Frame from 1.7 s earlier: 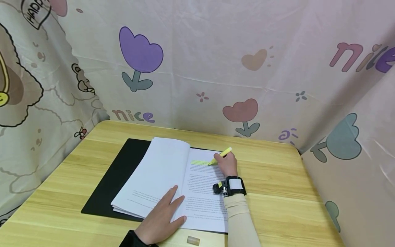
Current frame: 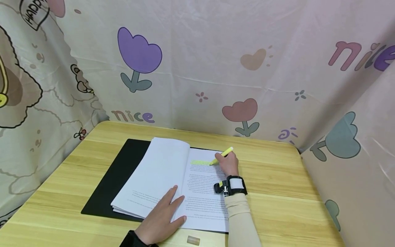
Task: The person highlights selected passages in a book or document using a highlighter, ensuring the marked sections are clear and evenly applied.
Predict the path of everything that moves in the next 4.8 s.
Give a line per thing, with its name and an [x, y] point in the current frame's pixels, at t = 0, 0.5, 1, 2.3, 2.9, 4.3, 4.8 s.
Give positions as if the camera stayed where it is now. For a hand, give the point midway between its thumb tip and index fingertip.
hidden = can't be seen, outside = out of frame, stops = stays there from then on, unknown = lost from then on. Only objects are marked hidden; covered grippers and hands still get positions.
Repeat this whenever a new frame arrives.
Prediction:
yellow highlighter: [222, 156] [222, 155] [223, 156] [226, 156] [226, 156] [228, 157] [230, 156]

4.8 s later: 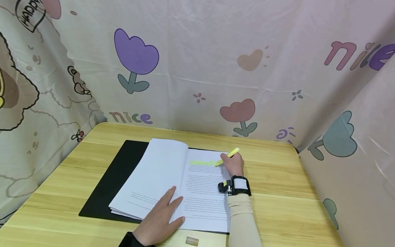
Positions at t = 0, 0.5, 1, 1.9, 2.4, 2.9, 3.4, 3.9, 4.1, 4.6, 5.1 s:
yellow highlighter: [228, 156] [228, 156] [229, 157] [220, 159] [219, 159] [219, 158] [218, 157] [220, 157] [220, 157] [223, 157] [225, 157]
right hand: [221, 158] [222, 158] [223, 158] [213, 160] [212, 160] [211, 160] [211, 160] [213, 160] [214, 160] [216, 159] [219, 159]

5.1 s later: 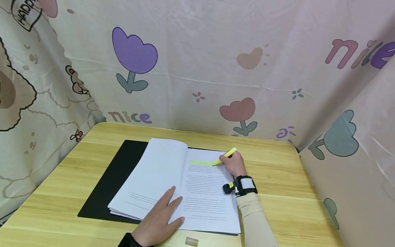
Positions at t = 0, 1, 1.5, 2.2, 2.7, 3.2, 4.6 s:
yellow highlighter: [225, 156] [230, 156] [232, 156] [236, 155] [212, 155] [203, 158] [202, 158]
right hand: [219, 159] [223, 158] [226, 158] [230, 157] [206, 157] [195, 160] [195, 161]

